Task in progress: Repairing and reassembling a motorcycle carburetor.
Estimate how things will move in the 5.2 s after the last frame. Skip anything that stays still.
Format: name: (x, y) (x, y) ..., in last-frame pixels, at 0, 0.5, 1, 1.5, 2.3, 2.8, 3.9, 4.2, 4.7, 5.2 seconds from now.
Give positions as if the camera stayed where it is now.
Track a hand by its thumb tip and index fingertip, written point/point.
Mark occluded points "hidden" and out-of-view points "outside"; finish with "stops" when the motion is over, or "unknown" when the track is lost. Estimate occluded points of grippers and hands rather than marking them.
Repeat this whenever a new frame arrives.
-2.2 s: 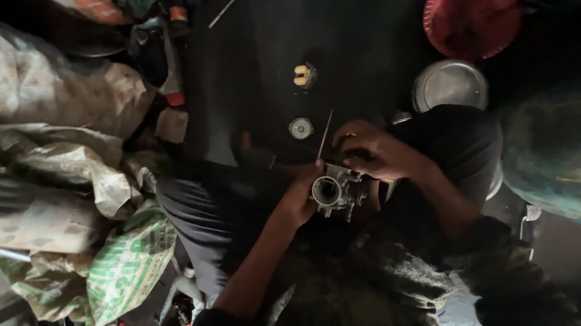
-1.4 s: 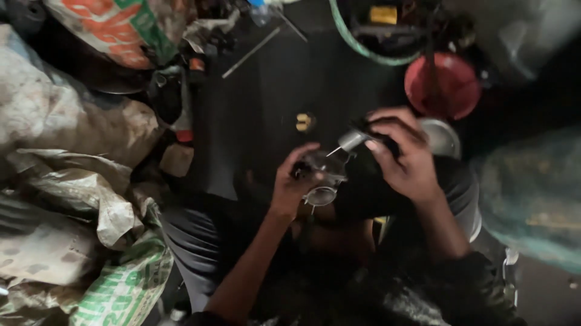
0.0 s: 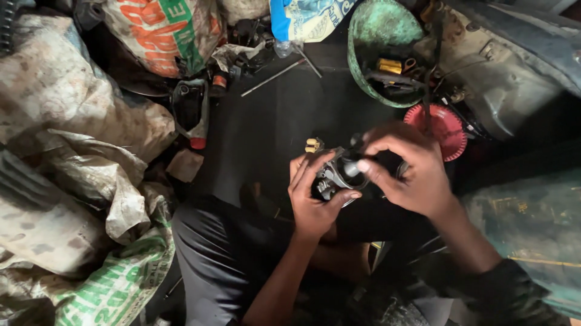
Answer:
metal carburetor body: (340, 177) (340, 186) (337, 186) (334, 185) (337, 186) (332, 181) (336, 189) stops
throttle slide with black diaphragm and needle: (356, 165) (362, 173) (359, 161) (350, 167) (340, 173) (334, 166) (339, 167) (339, 159) stops
left hand: (363, 193)/(334, 152) (362, 200)/(339, 157) (356, 201)/(332, 159) (349, 201)/(328, 158) (344, 202)/(323, 155) (340, 196)/(317, 154) (334, 180)/(327, 158) (325, 162)/(329, 157) (330, 170)/(328, 156) (333, 175)/(328, 157)
right hand: (360, 165)/(368, 151) (367, 194)/(340, 163) (360, 186)/(353, 155) (350, 187)/(336, 162) (351, 202)/(319, 165) (347, 215)/(345, 176) (339, 205)/(346, 162) (341, 198)/(342, 152) (343, 199)/(345, 155) (345, 200)/(343, 158)

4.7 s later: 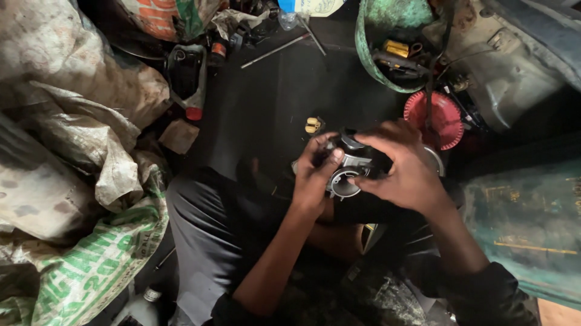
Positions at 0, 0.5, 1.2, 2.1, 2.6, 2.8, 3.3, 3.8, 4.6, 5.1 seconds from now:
throttle slide with black diaphragm and needle: (354, 141) (355, 143) (356, 141) (346, 148) (349, 153) (355, 160) (366, 166) stops
left hand: (341, 151)/(339, 137) (345, 156)/(341, 137) (347, 161)/(341, 138) (342, 158)/(337, 135) (352, 172)/(330, 132) (362, 187)/(335, 138) (373, 205)/(344, 148) (371, 204)/(350, 162) (372, 201)/(345, 162) (376, 204)/(352, 160)
right hand: (353, 182)/(360, 136) (356, 182)/(360, 138) (368, 155)/(366, 142) (355, 162)/(351, 148) (379, 170)/(374, 154) (365, 188)/(372, 174) (362, 207)/(367, 189) (354, 209)/(363, 184) (364, 185)/(368, 173) (368, 193)/(367, 179)

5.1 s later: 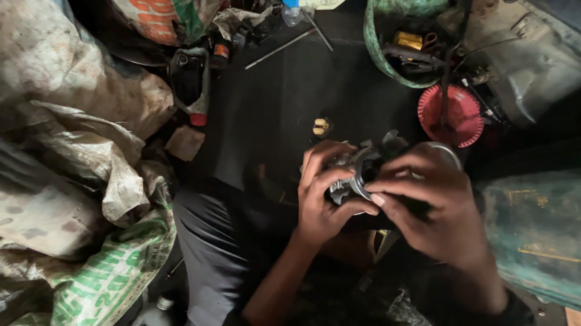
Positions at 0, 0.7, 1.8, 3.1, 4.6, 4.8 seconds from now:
metal carburetor body: (356, 179) (359, 181) (364, 193) (371, 198) (364, 186) (365, 186)
throttle slide with black diaphragm and needle: (367, 172) (371, 176) (376, 191) (375, 201) (372, 191) (374, 190)
left hand: (382, 210)/(352, 165) (379, 214)/(346, 166) (368, 240)/(341, 179) (366, 247)/(338, 187) (377, 230)/(347, 186) (382, 226)/(350, 187)
right hand: (372, 199)/(369, 185) (377, 197)/(389, 190) (384, 213)/(388, 207) (414, 242)/(418, 233) (405, 250)/(380, 217) (409, 250)/(376, 214)

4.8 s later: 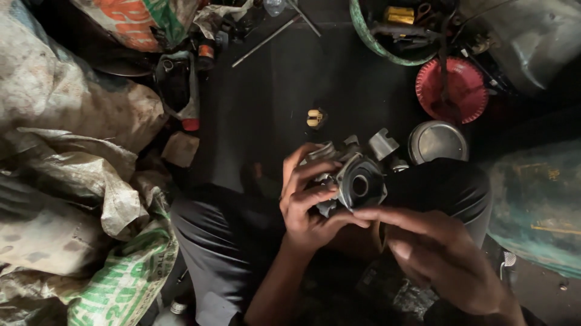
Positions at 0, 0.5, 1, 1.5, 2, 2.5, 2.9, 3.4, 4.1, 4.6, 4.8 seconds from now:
metal carburetor body: (351, 181) (345, 176) (339, 169) (342, 172) (341, 171) (345, 175) (354, 183) (357, 187) (363, 195) stops
throttle slide with black diaphragm and needle: (360, 185) (358, 181) (354, 175) (358, 178) (355, 177) (358, 181) (364, 187) (365, 190) (370, 194) stops
left hand: (373, 221)/(334, 184) (373, 212)/(335, 189) (366, 199)/(337, 187) (370, 213)/(337, 193) (369, 206)/(332, 189) (372, 210)/(331, 192) (375, 223)/(334, 185) (367, 231)/(329, 177) (364, 230)/(338, 175) (353, 224)/(341, 172) (355, 221)/(342, 173)
right hand: (401, 245)/(366, 209) (402, 243)/(357, 203) (388, 243)/(351, 193) (371, 250)/(351, 191) (364, 250)/(350, 197) (367, 241)/(357, 204) (381, 236)/(366, 211) (393, 238)/(372, 213) (404, 242)/(382, 219) (413, 240)/(381, 220) (412, 241)/(384, 219)

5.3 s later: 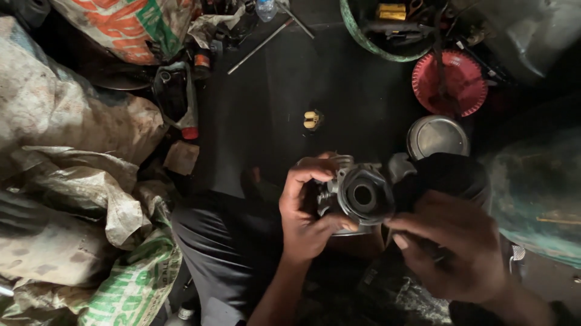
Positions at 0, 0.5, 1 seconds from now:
metal carburetor body: (358, 195) (354, 186) (354, 181)
throttle slide with black diaphragm and needle: (363, 195) (367, 186) (367, 181)
left hand: (363, 225)/(329, 176) (374, 215)/(335, 174) (377, 208)/(334, 177)
right hand: (395, 238)/(391, 221) (373, 219)/(374, 203) (379, 208)/(383, 202)

